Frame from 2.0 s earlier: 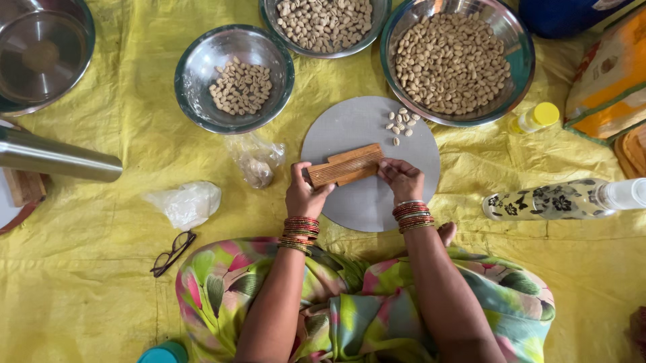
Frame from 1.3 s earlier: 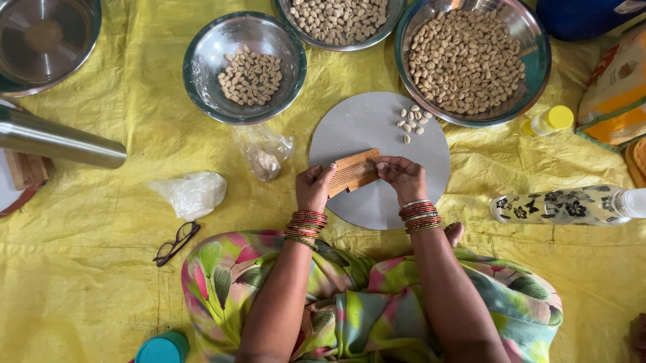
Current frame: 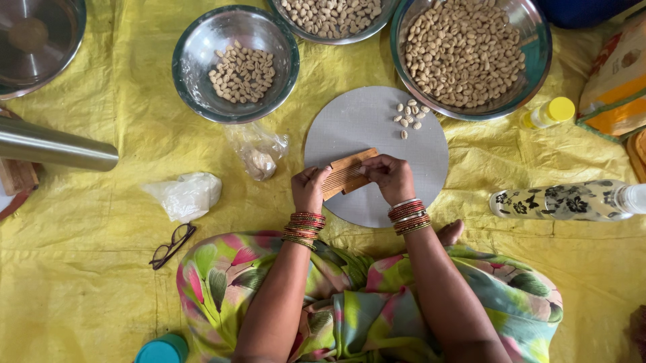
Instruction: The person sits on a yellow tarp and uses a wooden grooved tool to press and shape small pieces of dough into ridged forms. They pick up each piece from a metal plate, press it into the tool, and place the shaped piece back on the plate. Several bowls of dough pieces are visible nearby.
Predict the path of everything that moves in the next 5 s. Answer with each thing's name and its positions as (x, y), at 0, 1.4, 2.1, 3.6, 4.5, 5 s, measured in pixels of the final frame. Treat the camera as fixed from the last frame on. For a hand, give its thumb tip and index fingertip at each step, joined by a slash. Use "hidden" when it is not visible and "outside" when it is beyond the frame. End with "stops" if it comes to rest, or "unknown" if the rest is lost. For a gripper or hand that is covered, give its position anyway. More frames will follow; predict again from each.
grooved wooden paddle: (347, 172) (347, 174) (347, 174) (354, 167) (354, 160) (354, 160)
small dough piece: (362, 169) (371, 165) (374, 165) (385, 161) (409, 134) (409, 134)
lump of dough: hidden hidden hidden hidden (331, 173) (349, 180)
left hand: (327, 167)/(324, 182) (323, 168)/(313, 186) (320, 162)/(306, 186) (319, 165)/(315, 174) (337, 167)/(339, 153) (347, 172)/(357, 153)
right hand: (364, 171)/(364, 165) (376, 164)/(375, 162) (380, 163)/(380, 163) (379, 163)/(387, 157) (346, 180)/(340, 163) (359, 183)/(352, 172)

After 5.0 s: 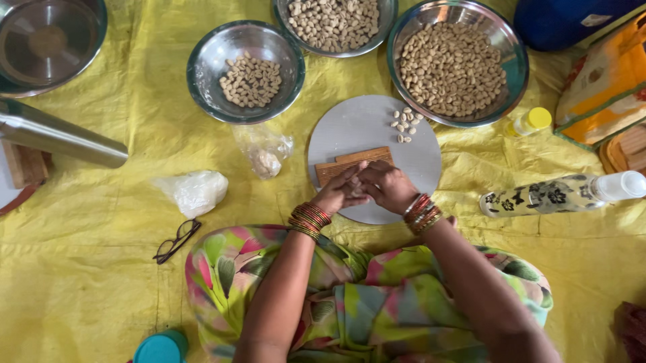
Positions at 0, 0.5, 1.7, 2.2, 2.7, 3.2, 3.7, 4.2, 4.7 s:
grooved wooden paddle: (354, 164) (354, 164) (368, 170) (365, 171) (361, 166) (361, 166) (361, 166) (365, 170) (363, 171)
small dough piece: hidden hidden (401, 157) (391, 162) (362, 180) (364, 177) (381, 165) (396, 154) (401, 155)
lump of dough: (355, 187) (359, 183) (337, 181) (339, 185) (350, 180) (354, 179) hidden hidden hidden
left hand: (354, 180)/(363, 162) (356, 175)/(348, 158) (339, 173)/(344, 163) (355, 182)/(355, 182) (352, 176)/(358, 181) (354, 177)/(357, 182) (351, 183)/(351, 189) (341, 181)/(340, 175) (316, 168)/(311, 176)
right hand: (366, 188)/(360, 178) (369, 181)/(362, 175) (408, 163)/(397, 151) (394, 161)/(389, 155) (364, 179)/(359, 173) (364, 180)/(360, 171) (368, 175)/(366, 168) (399, 155)/(394, 150) (407, 158)/(399, 151)

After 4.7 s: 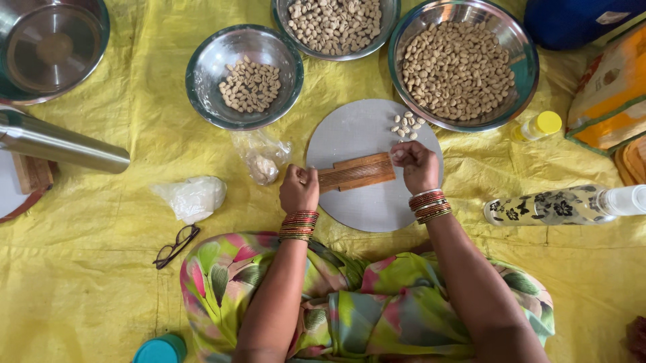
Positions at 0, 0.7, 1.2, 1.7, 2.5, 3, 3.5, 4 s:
left hand: (310, 169)/(305, 177) (328, 172)/(315, 175) (333, 173)/(319, 185) (335, 172)/(319, 184) (334, 173)/(321, 188) stops
right hand: (405, 157)/(396, 151) (391, 169)/(386, 165) (383, 168)/(385, 169) (384, 175)/(385, 172) (384, 169)/(379, 164) (390, 166)/(389, 162) (394, 165)/(393, 162) (384, 170)/(384, 166)

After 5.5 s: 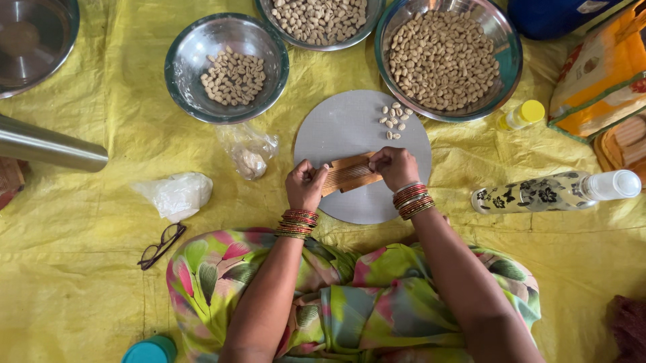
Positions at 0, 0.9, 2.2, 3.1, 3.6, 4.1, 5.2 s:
small dough piece: hidden hidden (352, 174) (359, 171) (367, 169) (371, 169) (386, 159)
right hand: (376, 163)/(373, 161) (390, 155)/(385, 151) (357, 174)/(354, 168) (366, 171)/(365, 167) (374, 168)/(374, 166) (385, 162)/(377, 160) (389, 159)/(384, 157)

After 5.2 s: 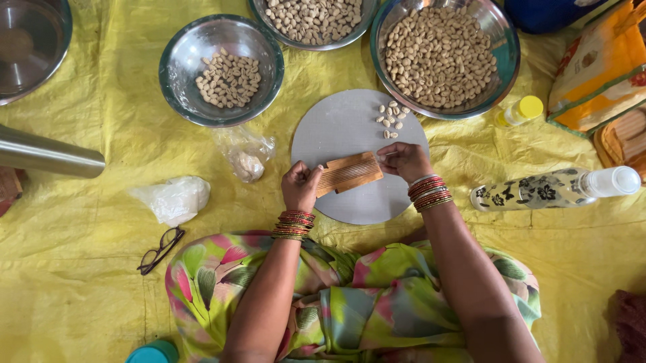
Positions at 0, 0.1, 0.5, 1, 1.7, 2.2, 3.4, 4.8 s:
small dough piece: (383, 158) hidden hidden hidden hidden (363, 168) (374, 165) hidden
left hand: (319, 166)/(306, 182) (320, 167)/(307, 183) (319, 166)/(307, 182) (320, 166)/(307, 182) (320, 167)/(308, 183) (320, 167)/(308, 183) (316, 167)/(305, 183) (300, 164)/(298, 173)
right hand: (386, 158)/(381, 156) (387, 155)/(383, 155) (385, 159)/(378, 156) (374, 160)/(368, 160) (362, 170)/(362, 166) (368, 168)/(367, 164) (382, 165)/(381, 162) (398, 149)/(395, 147)

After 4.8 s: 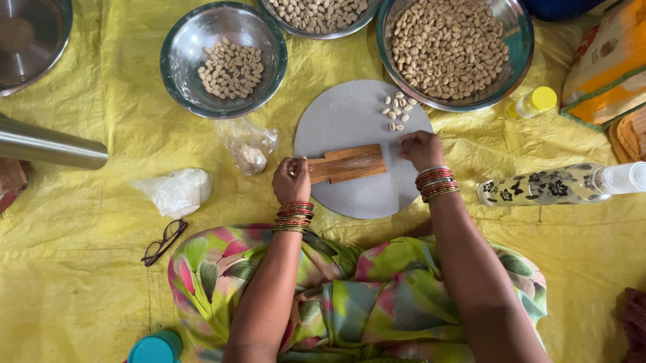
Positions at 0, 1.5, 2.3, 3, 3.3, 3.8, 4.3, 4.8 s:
small dough piece: hidden hidden hidden hidden (396, 138) (391, 142) (389, 147) (386, 152)
lump of dough: hidden hidden (345, 179) (337, 178) (329, 182) hidden hidden hidden
left hand: (303, 157)/(302, 165) (333, 167)/(336, 144) (343, 172)/(358, 173) (338, 167)/(344, 175) (328, 174)/(332, 159) (298, 162)/(304, 161) (307, 165)/(297, 160) (307, 166)/(299, 161)
right hand: (404, 142)/(401, 140) (347, 177)/(346, 157) (358, 179)/(348, 172) (360, 163)/(353, 157) (403, 146)/(399, 133) (393, 142)/(394, 139) (396, 139)/(390, 141) (386, 148)/(381, 149)

